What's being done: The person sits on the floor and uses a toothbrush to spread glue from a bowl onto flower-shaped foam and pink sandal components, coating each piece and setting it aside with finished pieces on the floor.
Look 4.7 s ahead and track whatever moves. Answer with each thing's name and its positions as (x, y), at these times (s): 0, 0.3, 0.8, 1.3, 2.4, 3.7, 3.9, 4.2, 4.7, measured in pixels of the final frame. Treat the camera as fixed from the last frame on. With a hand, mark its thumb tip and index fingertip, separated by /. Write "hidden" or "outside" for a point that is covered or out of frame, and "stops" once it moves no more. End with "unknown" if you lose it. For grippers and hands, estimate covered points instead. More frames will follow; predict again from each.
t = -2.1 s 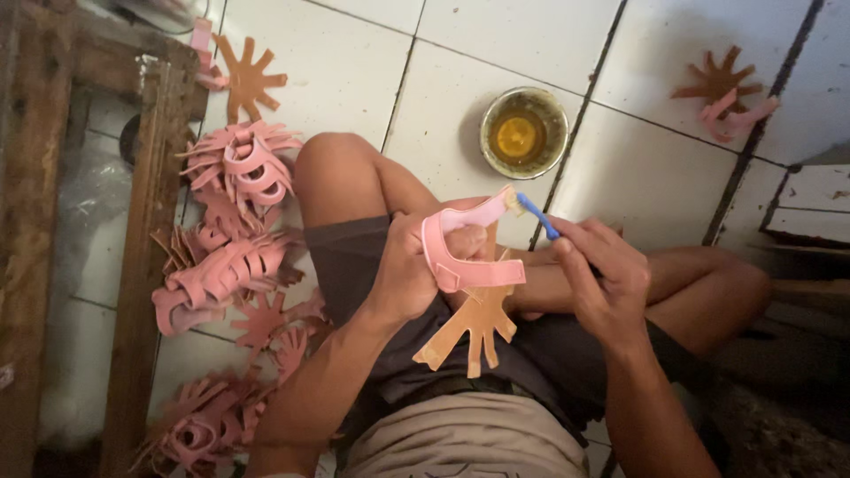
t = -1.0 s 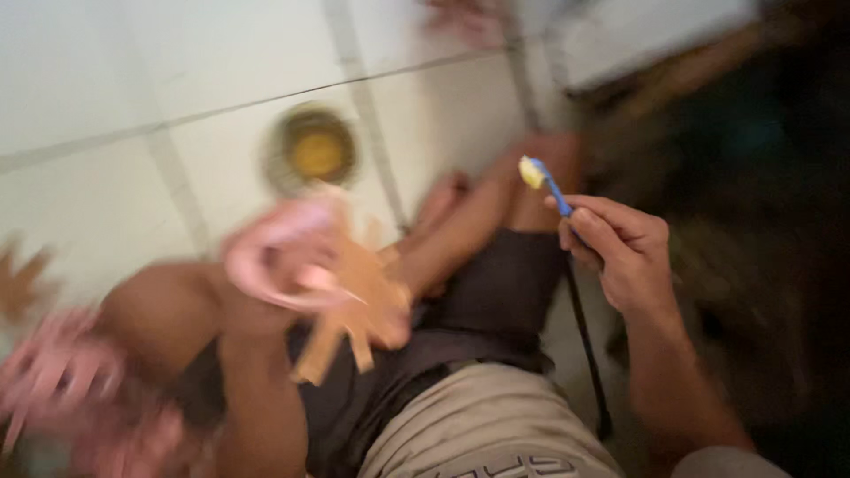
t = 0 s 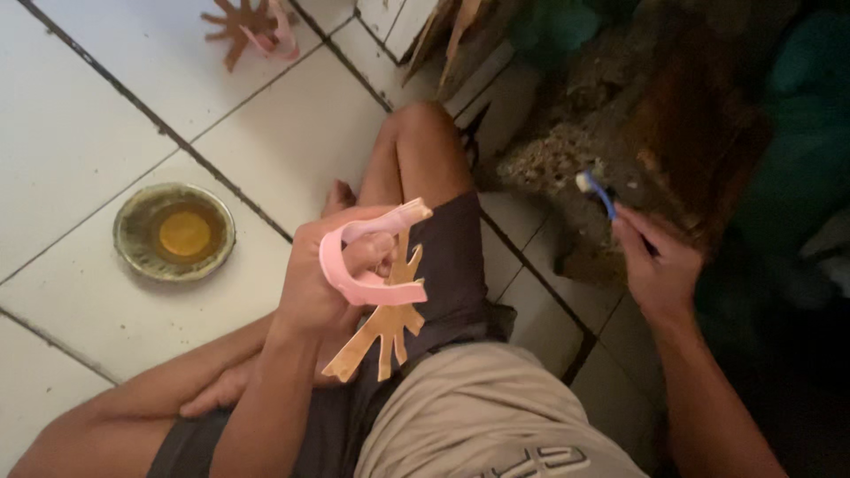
blue toothbrush: (607, 203) (636, 208) (530, 109) (244, 219) (300, 246) (311, 238) (292, 233) (313, 223) (318, 238)
tan flower-shaped sandal piece with pink strap: (382, 285) (377, 282) (356, 263) (252, 388) (273, 375) (280, 389) (286, 385) (314, 337) (335, 340)
left hand: (386, 243)/(406, 209) (378, 240)/(397, 215) (331, 228)/(338, 204) (213, 399)/(198, 377) (277, 378)/(236, 338) (279, 393)/(253, 347) (287, 389)/(264, 348) (313, 347)/(293, 320) (322, 368)/(322, 333)
right hand: (619, 221)/(621, 204) (649, 230)/(647, 213) (532, 128)/(523, 106) (272, 221)/(252, 211) (321, 239)/(295, 228) (330, 231)/(303, 221) (326, 226)/(304, 217) (314, 261)/(314, 261) (313, 283)/(319, 277)

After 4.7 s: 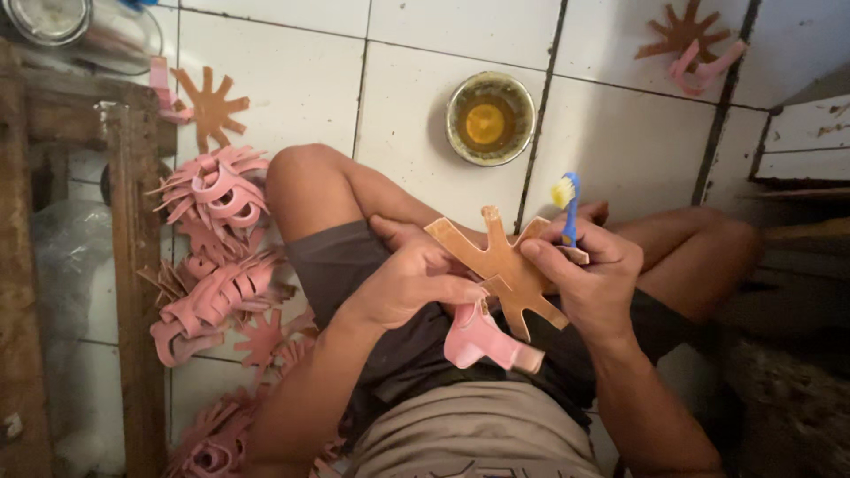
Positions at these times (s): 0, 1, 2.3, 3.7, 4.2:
blue toothbrush: (571, 222) (584, 198) (569, 236) (623, 195) (548, 226)
tan flower-shaped sandal piece with pink strap: (498, 289) (468, 262) (459, 246) (447, 226) (440, 213)
left hand: (479, 295)/(499, 276) (479, 266)/(483, 210) (462, 231)/(477, 178) (459, 231)/(467, 228) (446, 201)/(482, 230)
right hand: (528, 241)/(536, 243) (596, 214)/(599, 189) (587, 254)/(581, 234) (630, 211)/(625, 194) (562, 242)/(558, 222)

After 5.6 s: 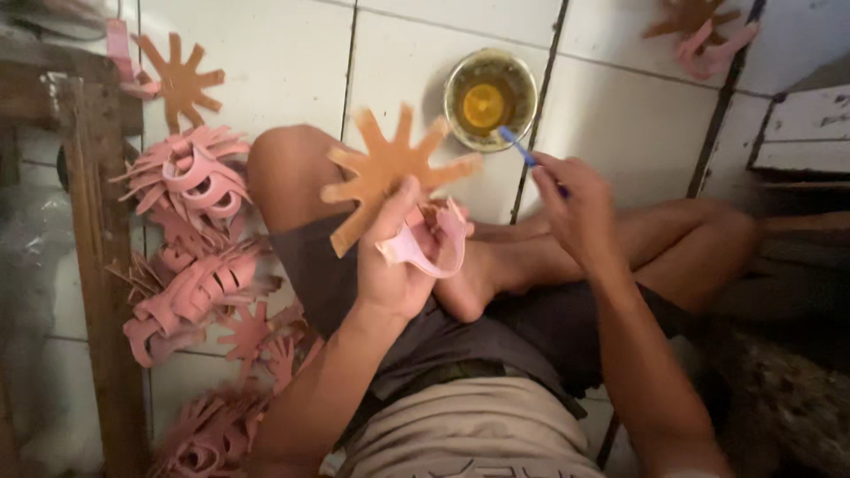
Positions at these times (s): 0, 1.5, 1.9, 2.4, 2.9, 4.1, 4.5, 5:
blue toothbrush: (530, 158) (597, 167) (554, 226) (583, 213) (710, 205) (642, 138) (585, 116) (529, 216)
tan flower-shaped sandal piece with pink strap: (401, 195) (446, 188) (423, 181) (423, 185) (536, 91) outside stops
left hand: (403, 182)/(425, 188) (476, 200)/(479, 177) (474, 202)/(456, 203) (478, 203)/(460, 193) (530, 98)/(546, 88) (526, 143)/(527, 133) (279, 248)/(282, 229) (178, 426)/(170, 418)
right hand: (538, 172)/(536, 154) (608, 186)/(600, 170) (574, 239)/(565, 217) (586, 220)/(588, 197) (710, 218)/(694, 217) (647, 161)/(640, 150) (583, 120)/(577, 116) (323, 250)/(304, 275)

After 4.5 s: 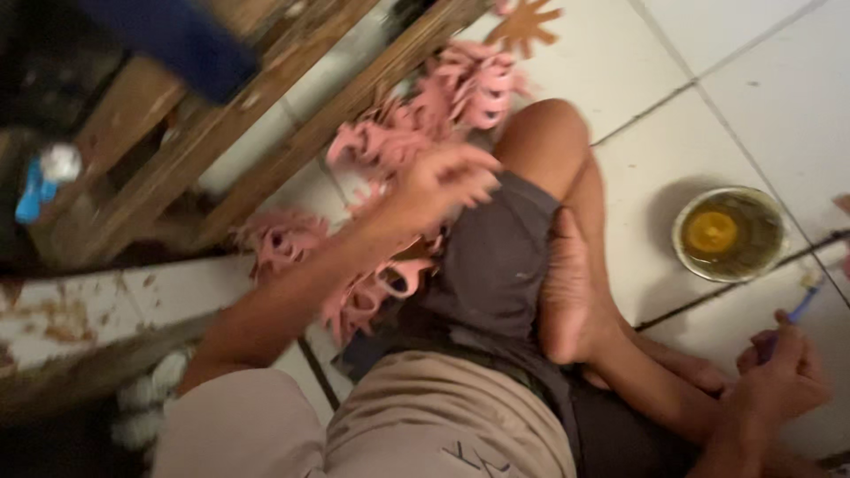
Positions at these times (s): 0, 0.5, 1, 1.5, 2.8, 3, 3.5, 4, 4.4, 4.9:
blue toothbrush: (793, 316) (730, 329) (777, 332) (670, 294) (718, 253) (736, 289) (753, 359) (768, 362) outside (758, 376)
tan flower-shaped sandal piece with pink strap: hidden (291, 240) (299, 243) (495, 203) (594, 268) (594, 267) (637, 319) (641, 331) (640, 299) (664, 339)
left hand: (484, 176)/(495, 167) (287, 214)/(286, 205) (281, 244)/(288, 227) (465, 210)/(477, 194) (592, 238)/(601, 243) (605, 233)/(602, 248) (665, 292)/(693, 278) (661, 309)/(696, 289) (637, 293)/(656, 273) (641, 332)/(707, 320)
right hand: (791, 317)/(783, 310) (540, 204)/(480, 208) (739, 301)/(746, 267) (630, 295)/(636, 281) (716, 268)/(717, 270) (743, 326)/(749, 322) (744, 382)/(778, 367) (761, 381)/(799, 367) outside (759, 402)/(792, 386)

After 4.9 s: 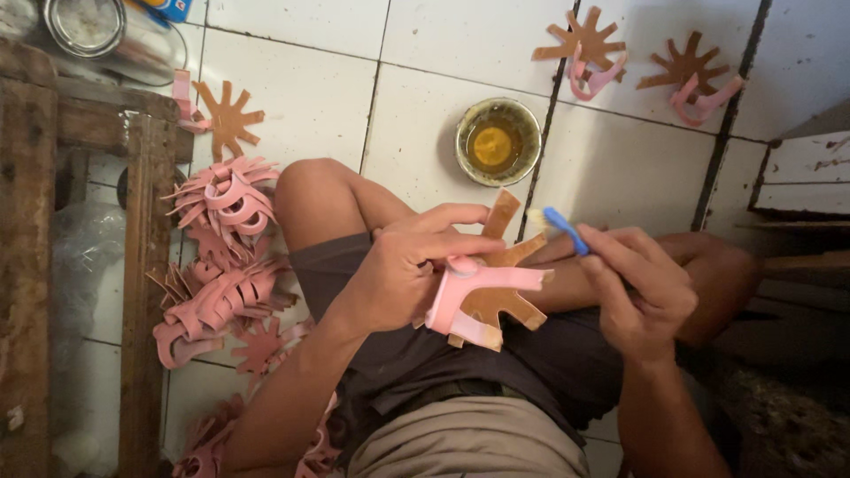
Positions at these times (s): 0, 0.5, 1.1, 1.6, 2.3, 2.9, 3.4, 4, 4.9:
blue toothbrush: (574, 238) (555, 207) (571, 228) (586, 248) (595, 229) (590, 212) (570, 224) (569, 245) (555, 240)
tan flower-shaped sandal piece with pink strap: (489, 281) (490, 290) (478, 288) (471, 271) (492, 273) (469, 275) (459, 272) (458, 256) (454, 243)
left hand: (478, 286)/(500, 243) (483, 294)/(503, 246) (470, 279)/(491, 254) (486, 318)/(499, 250) (509, 310)/(498, 254) (486, 283)/(495, 262) (476, 268)/(493, 229) (468, 248)/(488, 227) (465, 236)/(478, 223)
right hand: (591, 253)/(593, 227) (581, 234)/(580, 208) (585, 248)/(585, 221) (606, 258)/(605, 233) (573, 240)/(570, 234) (589, 233)/(576, 210) (586, 247)/(581, 220) (590, 262)/(583, 238) (577, 260)/(570, 239)

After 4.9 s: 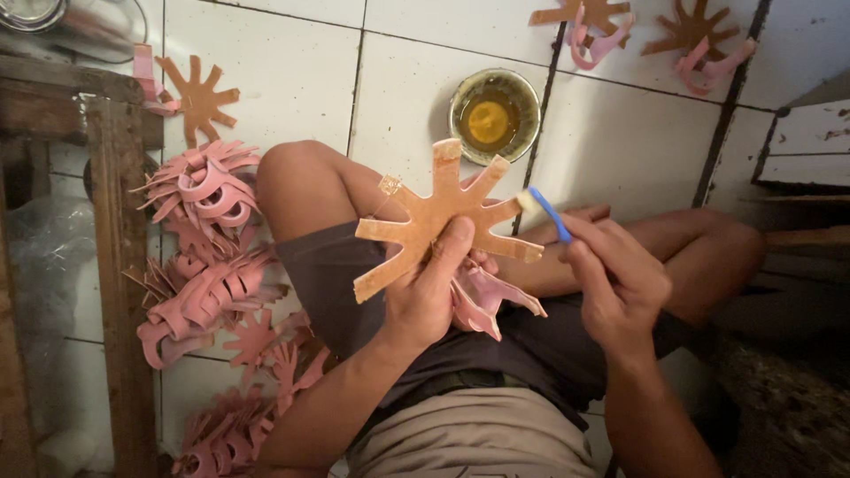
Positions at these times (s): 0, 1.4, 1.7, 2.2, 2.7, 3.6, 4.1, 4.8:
blue toothbrush: (558, 224) (552, 232) (549, 222) (513, 133) (521, 128) (549, 202) (628, 180) (601, 177)
tan flower-shaped sandal piece with pink strap: (452, 232) (433, 209) (432, 212) (375, 200) (371, 213) (415, 186) (405, 77) outside
left hand: (463, 224)/(477, 209) (444, 201)/(473, 216) (446, 207)/(472, 220) (385, 197)/(415, 195) (412, 229)/(408, 226) (473, 194)/(457, 191) (405, 72)/(421, 78) (452, 0)/(457, 25)
right hand: (581, 245)/(574, 223) (567, 239)/(563, 215) (568, 233)/(567, 212) (525, 148)/(521, 129) (534, 144)/(534, 136) (574, 219)/(574, 195) (632, 197)/(630, 182) (607, 199)/(609, 182)

